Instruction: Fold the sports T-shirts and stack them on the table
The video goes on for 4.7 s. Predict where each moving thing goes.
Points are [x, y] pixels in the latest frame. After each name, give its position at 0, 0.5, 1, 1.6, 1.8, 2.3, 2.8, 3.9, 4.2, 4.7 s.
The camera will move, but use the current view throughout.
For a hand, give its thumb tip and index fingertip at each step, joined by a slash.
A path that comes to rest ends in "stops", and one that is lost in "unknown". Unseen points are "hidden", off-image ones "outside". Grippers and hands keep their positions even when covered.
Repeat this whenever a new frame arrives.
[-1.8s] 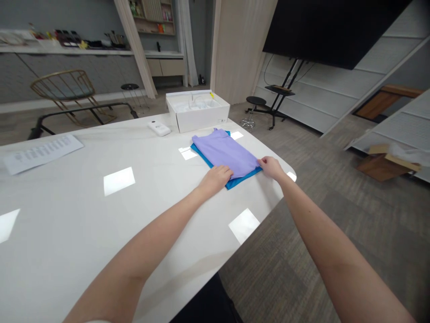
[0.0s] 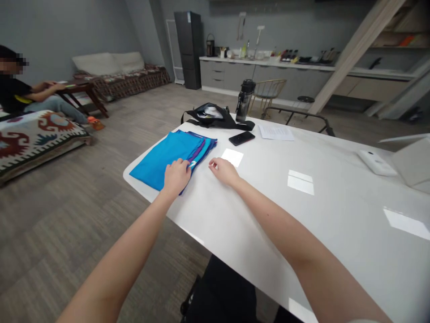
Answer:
blue T-shirt with white logos: [163, 158] [164, 157] [223, 168] [295, 208] [289, 206] [293, 200] [302, 220] [298, 235] [293, 240] [292, 243]
left hand: [189, 168]/[190, 166] [177, 160]/[177, 164] [261, 176]/[258, 177] [350, 240]/[347, 238] [301, 210]/[298, 202] [301, 196]/[299, 193] [287, 230]/[282, 234] [246, 191]/[238, 186] [236, 207]/[235, 196] [240, 215]/[238, 213]
right hand: [211, 166]/[209, 166] [190, 153]/[188, 153] [285, 174]/[278, 173] outside/[416, 256] [374, 235]/[365, 230] [376, 228]/[374, 229] [368, 282]/[366, 285] [397, 243]/[394, 245] [361, 239]/[354, 230] [366, 284]/[375, 290]

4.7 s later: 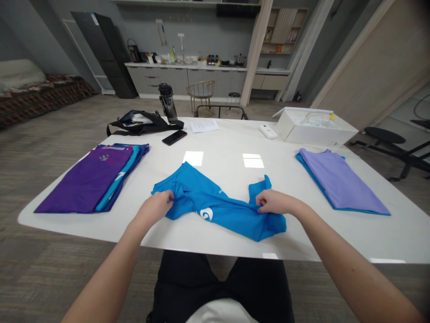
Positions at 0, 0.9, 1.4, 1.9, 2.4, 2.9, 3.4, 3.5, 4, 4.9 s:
blue T-shirt with white logos: [219, 206] [228, 191] [234, 187] [233, 184] [228, 163] [228, 161] [225, 153] [222, 159] [220, 167] [222, 176]
left hand: [172, 204]/[173, 202] [174, 177]/[173, 177] [187, 161]/[184, 159] [210, 162]/[207, 156] [206, 138]/[207, 137] [226, 149]/[231, 140] [229, 173]/[232, 172] [216, 180]/[222, 177] [197, 200]/[201, 195] [174, 214]/[182, 210]
right hand: [258, 210]/[262, 211] [244, 165]/[245, 167] [262, 167]/[265, 167] [239, 165]/[240, 165] [236, 142]/[237, 142] [253, 151]/[254, 152] [240, 175]/[241, 174] [239, 183]/[237, 180] [245, 194]/[247, 195] [273, 210]/[270, 206]

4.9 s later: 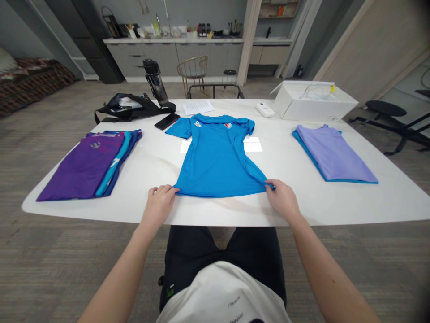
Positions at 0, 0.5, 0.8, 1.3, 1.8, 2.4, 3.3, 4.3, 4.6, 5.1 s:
blue T-shirt with white logos: [217, 156] [221, 161] [222, 164] [223, 169] [221, 171] [221, 171] [224, 164] [228, 161] stops
left hand: [172, 194]/[179, 190] [159, 201]/[168, 194] [162, 210]/[171, 205] [173, 210]/[173, 210] [193, 169]/[194, 167] [193, 141]/[193, 138] [211, 119]/[207, 122] [234, 121]/[235, 119] [257, 123]/[257, 120] [228, 122]/[225, 118]
right hand: [268, 185]/[264, 182] [284, 195]/[281, 193] [285, 204]/[283, 205] [287, 210]/[287, 206] [252, 173]/[253, 174] [250, 144]/[248, 142] [240, 121]/[238, 122] [267, 130]/[270, 131] [277, 132]/[278, 133] [267, 126]/[271, 123]

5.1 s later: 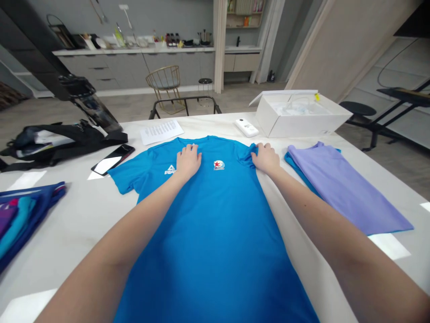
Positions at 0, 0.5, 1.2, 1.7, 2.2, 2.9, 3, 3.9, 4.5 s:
blue T-shirt with white logos: [208, 217] [203, 225] [198, 223] [199, 230] [199, 242] [199, 242] [199, 242] [205, 224] [207, 228]
left hand: [200, 154]/[197, 147] [156, 164]/[149, 159] [157, 159]/[147, 153] [143, 160]/[141, 155] [174, 200]/[175, 186] outside/[194, 284] outside outside outside
right hand: [252, 152]/[256, 147] [257, 149]/[256, 146] [233, 148]/[239, 140] [238, 149]/[241, 143] [229, 183]/[234, 171] [223, 297]/[220, 265] outside [320, 311]/[323, 317] outside/[298, 304]

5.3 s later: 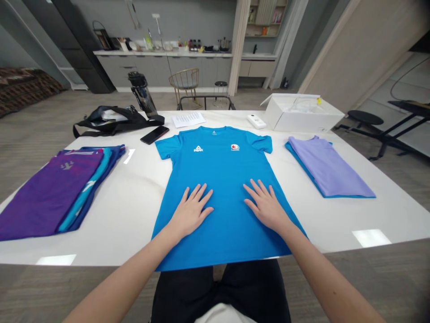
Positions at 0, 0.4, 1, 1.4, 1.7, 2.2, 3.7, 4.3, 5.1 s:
left hand: [212, 210]/[214, 192] [210, 191]/[210, 176] [190, 148]/[179, 143] [185, 143]/[173, 140] [192, 140]/[182, 133] [207, 132]/[200, 129] [178, 140]/[172, 136] [193, 164]/[194, 154] [201, 226]/[204, 203]
right hand: [246, 201]/[244, 187] [243, 186]/[243, 174] [257, 149]/[269, 148] [255, 142]/[264, 141] [249, 134]/[262, 132] [227, 130]/[235, 128] [259, 139]/[266, 137] [253, 156]/[257, 148] [268, 217]/[268, 198]

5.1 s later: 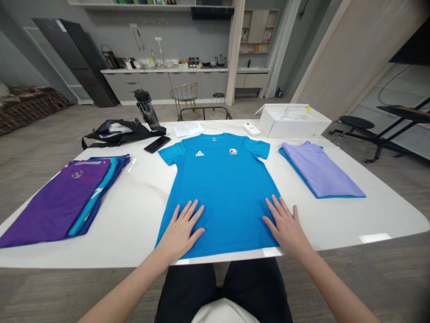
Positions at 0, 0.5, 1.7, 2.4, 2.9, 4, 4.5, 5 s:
blue T-shirt with white logos: [220, 190] [220, 190] [220, 190] [220, 190] [220, 190] [225, 199] [224, 195] [217, 193]
left hand: [201, 227]/[204, 205] [229, 239]/[226, 241] [228, 250]/[225, 246] [231, 251]/[227, 250] [227, 198]/[226, 198] [240, 140]/[242, 138] [241, 135]/[242, 135] [214, 131]/[214, 138]
right hand: [264, 217]/[263, 199] [233, 231]/[236, 235] [253, 242]/[257, 244] [253, 247]/[260, 251] [246, 197]/[248, 199] [265, 144]/[266, 142] [263, 140]/[264, 142] [217, 128]/[216, 129]

